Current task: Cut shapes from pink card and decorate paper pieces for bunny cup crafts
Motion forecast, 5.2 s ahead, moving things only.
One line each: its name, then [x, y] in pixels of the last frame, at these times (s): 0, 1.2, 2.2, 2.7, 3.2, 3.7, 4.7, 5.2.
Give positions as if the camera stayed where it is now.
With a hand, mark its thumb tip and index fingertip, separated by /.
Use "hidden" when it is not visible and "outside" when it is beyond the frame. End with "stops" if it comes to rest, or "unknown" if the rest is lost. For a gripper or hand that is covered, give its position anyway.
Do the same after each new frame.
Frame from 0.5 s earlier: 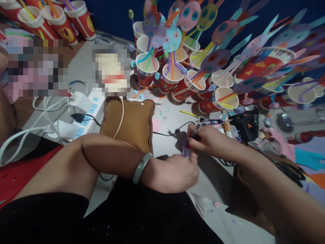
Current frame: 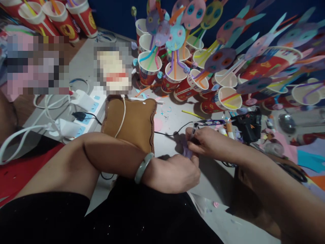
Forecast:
white marker pen with black tip: [193, 132] [202, 140] [220, 166] [248, 165] [307, 165] [260, 148] [280, 161] [291, 169]
small red cap: hidden [194, 146] hidden hidden [276, 141] hidden hidden hidden
left hand: [190, 170]/[189, 166] [189, 172]/[190, 166] [197, 161]/[192, 157] [221, 136]/[207, 141] [232, 117]/[215, 127] [243, 118]/[227, 125] [203, 121]/[196, 124] [206, 124]/[198, 126]
right hand: [188, 143]/[192, 146] [198, 138]/[201, 142] [199, 154]/[198, 145] [223, 144]/[226, 139] [281, 139]/[293, 133] [246, 136]/[249, 128] [234, 157]/[241, 152] [251, 163]/[240, 161]

